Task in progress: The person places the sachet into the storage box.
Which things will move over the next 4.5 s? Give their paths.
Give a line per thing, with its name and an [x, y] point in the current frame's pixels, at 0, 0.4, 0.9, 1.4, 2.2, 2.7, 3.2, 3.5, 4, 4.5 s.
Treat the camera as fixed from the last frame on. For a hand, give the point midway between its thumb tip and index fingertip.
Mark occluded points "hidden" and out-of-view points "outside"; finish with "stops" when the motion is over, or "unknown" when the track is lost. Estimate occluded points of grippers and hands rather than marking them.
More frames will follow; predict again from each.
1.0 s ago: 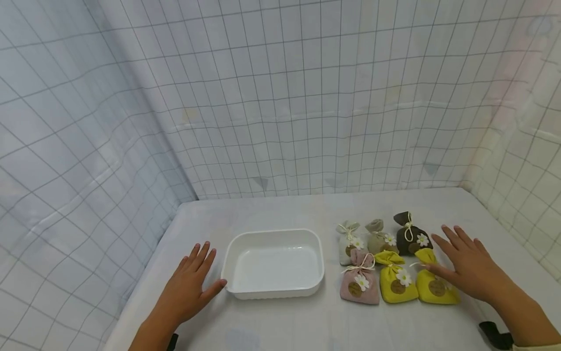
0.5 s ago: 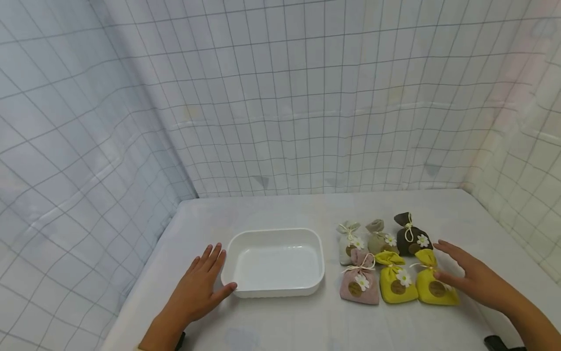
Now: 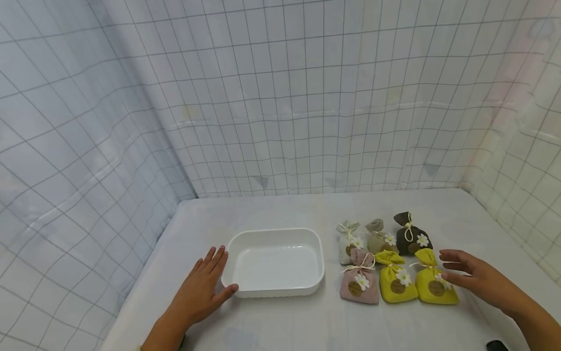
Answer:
yellow sachet: [436, 285] [436, 285] [436, 285] [435, 284] [436, 284] [438, 282] [439, 272] [437, 262] [425, 251] [409, 242]
right hand: [427, 262] [429, 267] [428, 272] [425, 275] [425, 276] [428, 272] [430, 263] [428, 254] [416, 243] [402, 232]

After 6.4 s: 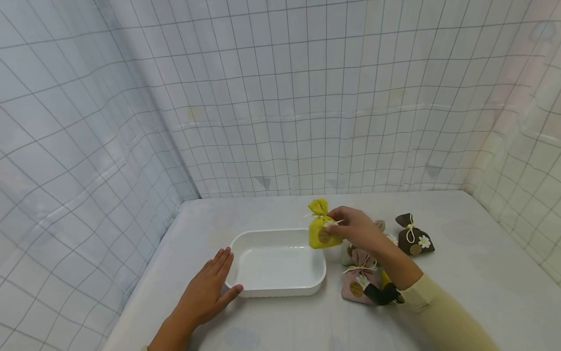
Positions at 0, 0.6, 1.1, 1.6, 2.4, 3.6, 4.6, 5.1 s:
yellow sachet: [323, 230] [303, 227] [287, 226] [275, 226] [253, 239] [247, 254] stops
right hand: [316, 223] [295, 219] [278, 218] [266, 218] [244, 232] [239, 245] [250, 223] [272, 212]

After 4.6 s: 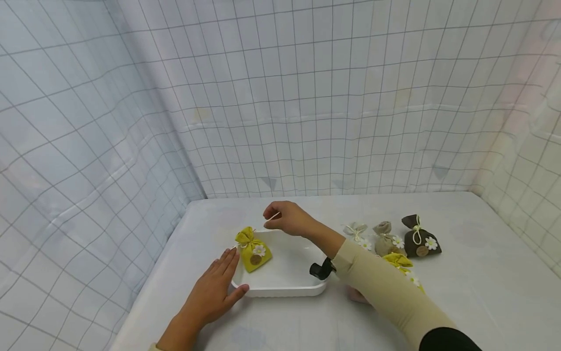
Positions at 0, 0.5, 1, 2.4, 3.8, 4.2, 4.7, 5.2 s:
right hand: [255, 223] [277, 212] [305, 203] [390, 209] [409, 252] [407, 261] [403, 267] [401, 269]

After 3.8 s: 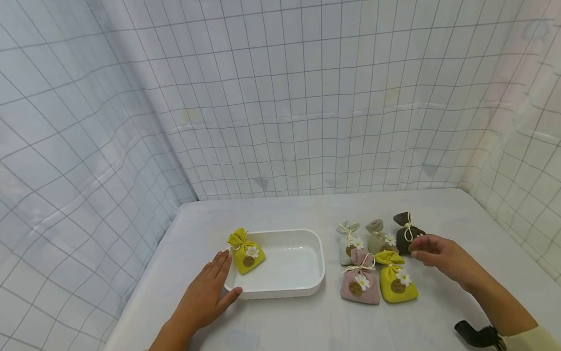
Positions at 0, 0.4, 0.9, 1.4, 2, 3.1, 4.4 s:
right hand: [400, 250] [398, 258] [395, 264] [393, 267] stops

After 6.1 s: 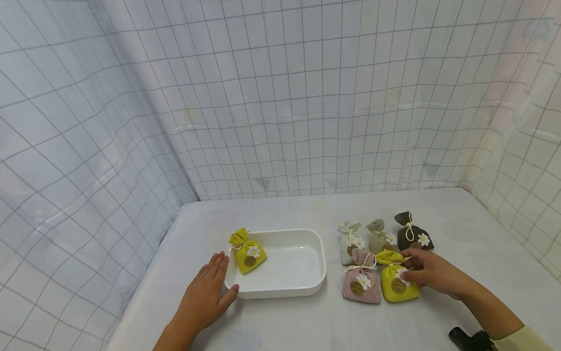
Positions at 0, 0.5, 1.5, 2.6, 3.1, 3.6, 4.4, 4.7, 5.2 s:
yellow sachet: [399, 281] [399, 280] [396, 275] [396, 277] [395, 277] [395, 276] [394, 275] [392, 269] [380, 252]
right hand: [390, 265] [390, 264] [388, 261] [394, 268] [390, 269] [389, 268] [389, 266] [386, 260] [375, 243]

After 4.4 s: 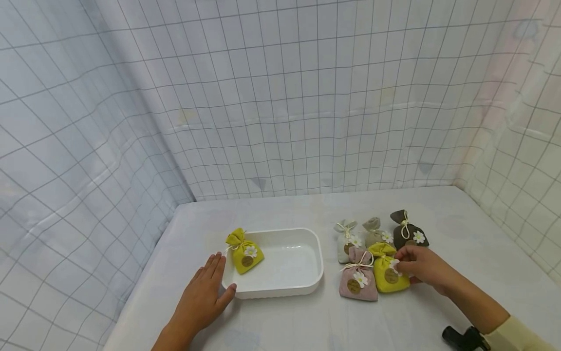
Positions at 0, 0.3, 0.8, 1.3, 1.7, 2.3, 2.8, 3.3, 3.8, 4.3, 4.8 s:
yellow sachet: [390, 273] [388, 267] [377, 250] [357, 238] [341, 230] [316, 226] [294, 229] [276, 236] [269, 236] [264, 245] [266, 250]
right hand: [385, 264] [383, 258] [372, 241] [352, 228] [334, 221] [311, 216] [289, 220] [269, 227] [261, 227] [255, 235] [257, 240]

